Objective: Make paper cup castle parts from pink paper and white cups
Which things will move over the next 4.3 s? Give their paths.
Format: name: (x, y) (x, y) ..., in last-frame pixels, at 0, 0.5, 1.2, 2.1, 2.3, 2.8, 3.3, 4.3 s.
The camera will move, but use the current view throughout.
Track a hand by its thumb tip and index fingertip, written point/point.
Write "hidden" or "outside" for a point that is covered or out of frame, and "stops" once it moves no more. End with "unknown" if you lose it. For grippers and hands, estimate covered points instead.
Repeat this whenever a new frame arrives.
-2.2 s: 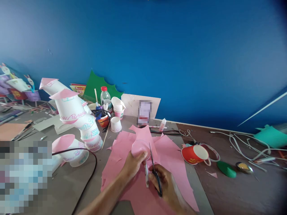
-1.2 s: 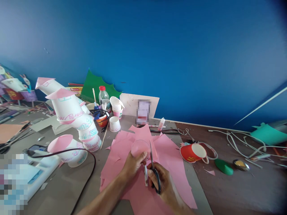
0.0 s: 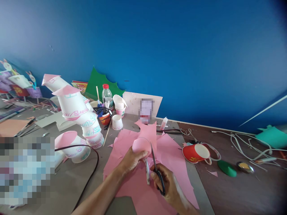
pink paper circle: (142, 147) (139, 147) (140, 148) (146, 142) (144, 143) (142, 144) (140, 145) (141, 147)
pink paper offcut: (148, 131) (149, 131) (151, 134) (159, 134) (159, 134) (158, 136) (157, 138) (161, 142)
left hand: (149, 151)/(144, 154) (143, 152)/(141, 154) (145, 155)/(142, 153) (140, 149)/(148, 149) (150, 153)/(152, 153) unknown
right hand: (151, 171)/(151, 173) (151, 173)/(152, 175) (151, 173)/(152, 174) (152, 167)/(153, 168) (149, 167)/(150, 169) (145, 171)/(147, 171) (145, 171)/(148, 172) (149, 170)/(149, 173)

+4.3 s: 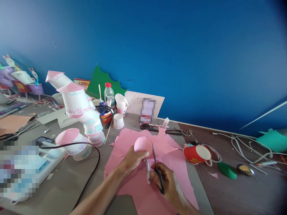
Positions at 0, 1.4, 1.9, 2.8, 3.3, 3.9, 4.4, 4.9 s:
black-handled scissors: (156, 167) (157, 168) (157, 169) (166, 160) (160, 168) stops
pink paper circle: (143, 146) (142, 149) (142, 151) (141, 150) (142, 151) stops
pink paper offcut: (163, 142) (161, 148) (161, 151) (155, 162) hidden hidden hidden hidden
left hand: (149, 153)/(144, 157) (145, 157)/(143, 159) (143, 159)/(141, 160) (142, 158)/(142, 155) (143, 156)/(141, 156) (144, 158)/(141, 158) (143, 160)/(140, 160) (144, 155)/(142, 155)
right hand: (150, 170)/(150, 172) (151, 171)/(152, 173) (150, 175)/(152, 174) (160, 162)/(160, 164) (155, 173)/(155, 173) (155, 173)/(155, 174) (153, 173)/(155, 175) (155, 171)/(156, 172)

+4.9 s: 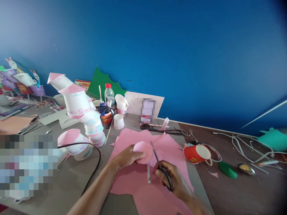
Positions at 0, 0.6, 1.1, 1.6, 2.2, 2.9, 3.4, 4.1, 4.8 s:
black-handled scissors: (160, 166) (160, 168) (159, 168) (158, 168) (161, 166) (165, 157) (165, 153) (161, 149) (159, 141)
pink paper circle: (143, 152) (144, 154) (145, 157) (144, 158) (144, 156) (139, 144) (139, 143) (142, 153) (146, 157)
left hand: (144, 154)/(142, 154) (145, 157)/(144, 156) (145, 160)/(146, 159) (145, 161)/(145, 161) (145, 158)/(144, 157) (141, 147)/(140, 149) (139, 143)/(139, 141) (141, 148)/(140, 147) (143, 151)/(142, 153)
right hand: (155, 170)/(156, 172) (156, 173)/(156, 175) (153, 173)/(157, 175) (152, 174)/(157, 176) (154, 171)/(157, 171) (167, 164)/(167, 149) (162, 156)/(162, 150) (156, 149)/(159, 143) (162, 142)/(154, 137)

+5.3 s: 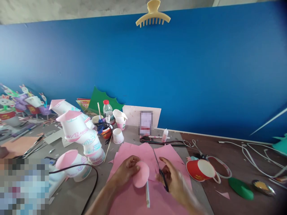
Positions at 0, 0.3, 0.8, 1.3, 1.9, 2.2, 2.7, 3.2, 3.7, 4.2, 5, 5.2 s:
black-handled scissors: (160, 171) (161, 168) (160, 172) (160, 172) (160, 172) (160, 172) (159, 170) (168, 172) (165, 179) (153, 162) (152, 171) (147, 176)
pink paper circle: (141, 174) (140, 172) (139, 170) (139, 171) (139, 171) (140, 171) (139, 169) (139, 163) (140, 165) (143, 172) (132, 151) (131, 151)
white marker with teal tip: (148, 194) (148, 194) (148, 194) (149, 197) (152, 208) (148, 205) (147, 201) stops
left hand: (141, 166)/(140, 164) (140, 164)/(139, 158) (137, 163)/(139, 157) (137, 165)/(139, 159) (138, 165)/(139, 160) (138, 166)/(140, 160) (137, 163)/(141, 156) (136, 162)/(137, 150) (138, 164)/(135, 151) (142, 168)/(139, 153) (131, 154)/(128, 159) (130, 153)/(128, 157)
right hand: (156, 173)/(158, 158) (167, 176)/(162, 162) (152, 192)/(145, 190) (158, 194)/(151, 195) (157, 196)/(152, 198) (153, 194)/(149, 196) (164, 178)/(162, 174) (171, 176)/(167, 170) (166, 189)/(160, 178) (149, 168)/(151, 158) (148, 173)/(148, 171) (143, 181)/(144, 180)

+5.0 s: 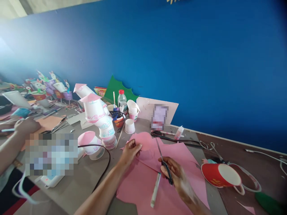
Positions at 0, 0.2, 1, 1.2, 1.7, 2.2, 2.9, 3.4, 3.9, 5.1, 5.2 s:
black-handled scissors: (164, 163) (158, 168) (154, 169) (154, 169) (153, 169) (151, 170) (158, 160) (168, 156) (160, 162) stops
left hand: (142, 144)/(139, 148) (142, 142)/(138, 147) (144, 145)/(139, 149) (144, 145)/(139, 149) (144, 145)/(139, 149) (144, 145)/(140, 149) (139, 141)/(137, 144) (144, 145)/(141, 150) (143, 147)/(141, 152) (146, 149)/(144, 144) (145, 149)/(144, 143)
right hand: (160, 164)/(159, 162) (154, 171)/(155, 171) (151, 173)/(151, 170) (151, 173)/(151, 170) (150, 173)/(151, 171) (151, 174)/(151, 172) (161, 166)/(160, 162) (174, 158)/(173, 152) (166, 174)/(158, 176) (175, 131)/(178, 133) (176, 129)/(178, 133)

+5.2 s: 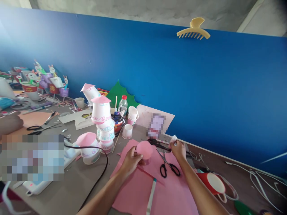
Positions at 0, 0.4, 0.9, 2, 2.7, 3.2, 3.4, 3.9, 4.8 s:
pink paper circle: (144, 150) (145, 155) (144, 158) (146, 159) (147, 160) (145, 158) (145, 157) (145, 158) (147, 158)
pink and white glue tube: (173, 140) (171, 154) (171, 158) (156, 158) (163, 154) (163, 155) (159, 157) (156, 156) (155, 158)
left hand: (144, 155)/(142, 150) (141, 157)/(142, 147) (138, 158)/(140, 157) (140, 164)/(146, 163) (146, 163)/(148, 165) (162, 197)/(152, 170) (163, 199)/(153, 171) (165, 198)/(155, 170) (142, 156)/(147, 152)
right hand: (171, 139)/(173, 142) (172, 150)/(171, 145) (183, 162)/(167, 149) (154, 157)/(153, 157) (161, 153)/(158, 154) (160, 154)/(158, 153) (156, 156)/(154, 155) (152, 156)/(151, 154) (150, 159)/(149, 157)

